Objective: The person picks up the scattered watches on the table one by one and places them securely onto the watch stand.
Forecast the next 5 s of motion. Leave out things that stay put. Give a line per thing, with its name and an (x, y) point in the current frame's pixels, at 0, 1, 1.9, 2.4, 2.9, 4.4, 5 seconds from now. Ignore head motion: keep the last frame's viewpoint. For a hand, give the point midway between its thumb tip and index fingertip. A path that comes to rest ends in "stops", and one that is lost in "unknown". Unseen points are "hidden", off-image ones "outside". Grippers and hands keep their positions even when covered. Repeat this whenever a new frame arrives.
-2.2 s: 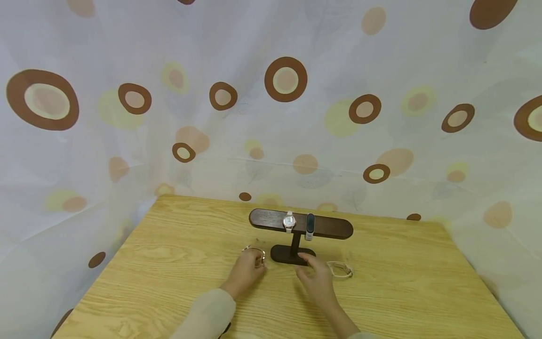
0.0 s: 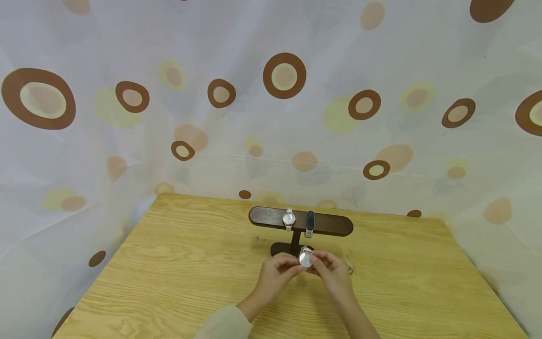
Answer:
white-dial watch with pale strap: (306, 258) (330, 254) (354, 244) (353, 228) (347, 226) stops
left hand: (308, 262) (291, 241) (267, 217) stops
right hand: (315, 252) (340, 247) (363, 237) (361, 222) (355, 219) (353, 217) (349, 224)

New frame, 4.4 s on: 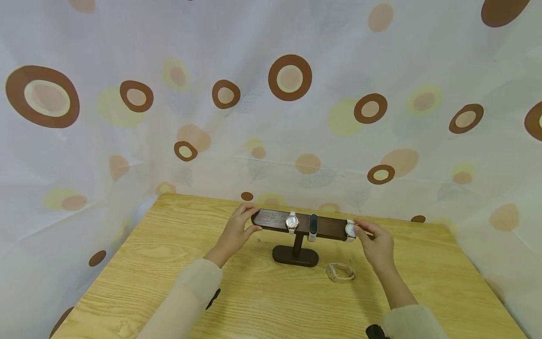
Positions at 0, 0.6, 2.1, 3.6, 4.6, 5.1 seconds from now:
white-dial watch with pale strap: (351, 230) (352, 229) (347, 229) (337, 228) (330, 227) (328, 226)
right hand: (357, 220) (352, 228) (349, 227) (339, 226) (332, 225) (330, 224)

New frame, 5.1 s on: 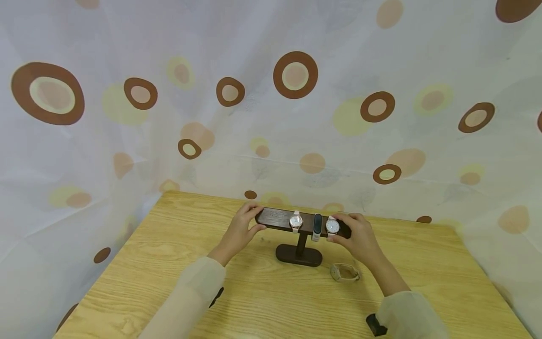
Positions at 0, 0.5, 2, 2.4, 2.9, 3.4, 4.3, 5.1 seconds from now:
cream watch with cream strap: (345, 272) (345, 272) (340, 270) (336, 271) (323, 270) (312, 267) (306, 262) (284, 253)
left hand: (272, 215) (272, 215) (285, 257) (300, 262) (313, 270) (313, 261) (307, 255) (286, 245)
right hand: (334, 224) (336, 226) (340, 263) (336, 266) (329, 264) (321, 261) (327, 257) (349, 245)

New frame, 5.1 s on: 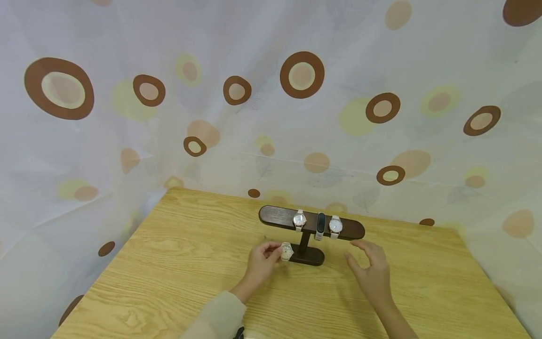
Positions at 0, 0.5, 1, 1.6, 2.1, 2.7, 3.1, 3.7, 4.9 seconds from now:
cream watch with cream strap: (286, 251) (273, 244) (257, 231) (255, 217) (259, 211) (261, 213) (263, 213) stops
left hand: (289, 244) (276, 237) (261, 223) (258, 210) (262, 205) (264, 206) (266, 206) (274, 210) (277, 214)
right hand: (351, 245) (352, 232) stops

